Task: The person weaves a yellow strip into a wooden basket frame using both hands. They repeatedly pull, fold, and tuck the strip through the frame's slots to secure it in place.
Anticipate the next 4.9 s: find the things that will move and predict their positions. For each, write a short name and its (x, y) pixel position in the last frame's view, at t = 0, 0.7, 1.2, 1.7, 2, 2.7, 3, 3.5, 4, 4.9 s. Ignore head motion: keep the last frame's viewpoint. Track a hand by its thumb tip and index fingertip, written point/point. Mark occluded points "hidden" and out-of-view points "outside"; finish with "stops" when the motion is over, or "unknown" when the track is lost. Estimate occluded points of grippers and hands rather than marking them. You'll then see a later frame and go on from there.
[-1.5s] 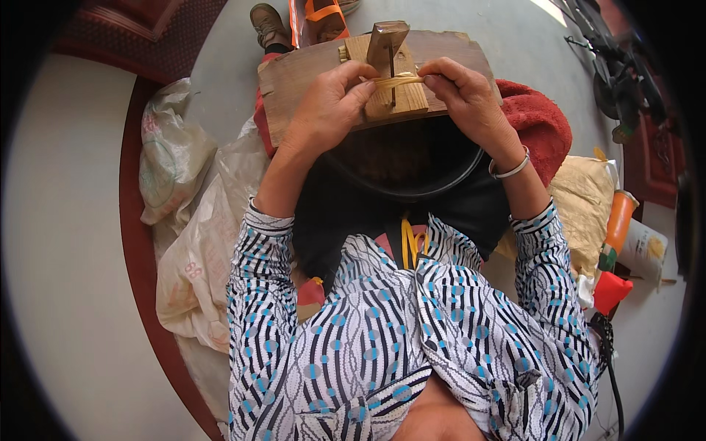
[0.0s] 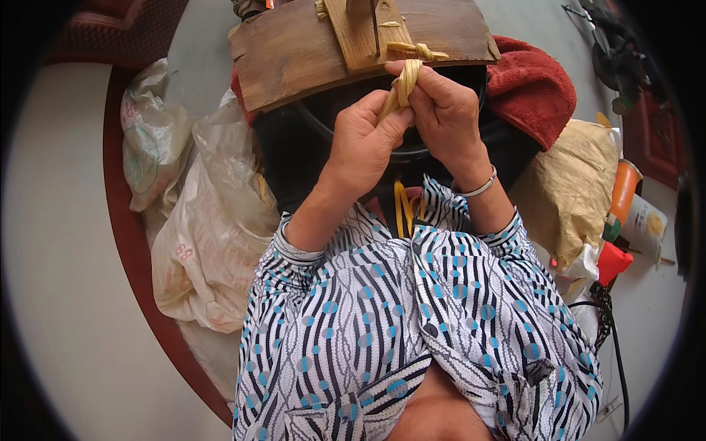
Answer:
long yellow strip: (404, 86) (386, 118) (393, 122) (393, 108) (385, 105) (389, 127) (398, 141) (378, 34) (338, 43) (415, 125)
short knotted yellow piece: hidden hidden hidden hidden hidden hidden hidden hidden (408, 47) (429, 29)
left hand: (408, 109)/(411, 104) (395, 125)/(387, 100) (378, 136)/(385, 136) (366, 122)/(373, 106) (367, 122)/(370, 109) (381, 133)/(379, 130) (386, 143)/(387, 148) (359, 39)/(362, 41) (331, 43)/(324, 47) (371, 108)/(391, 113)
right hand: (400, 82)/(395, 71) (389, 116)/(372, 114) (419, 82)/(406, 77) (414, 103)/(410, 85) (419, 91)/(411, 74) (400, 131)/(392, 123) (415, 141)/(411, 131) (408, 28)/(405, 22) (415, 39)/(412, 31) (394, 122)/(368, 115)

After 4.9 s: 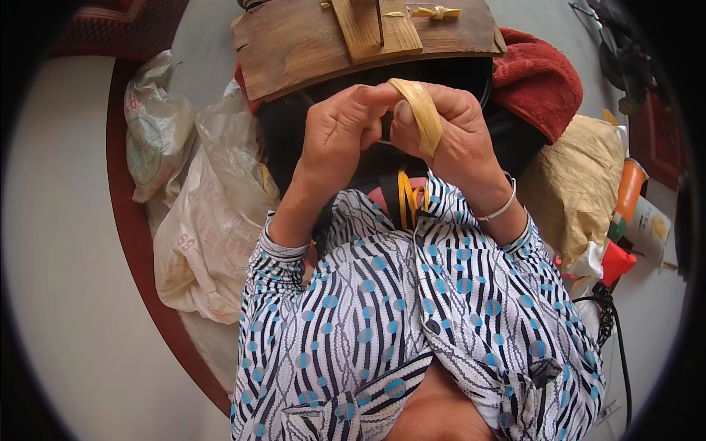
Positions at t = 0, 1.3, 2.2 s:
long yellow strip: (419, 110) (403, 109) (406, 119)
left hand: (374, 93)/(395, 100) (403, 122)/(395, 86) (386, 125)/(381, 123)
right hand: (397, 106)/(370, 100) (404, 105)/(387, 108) (429, 97)/(412, 82)

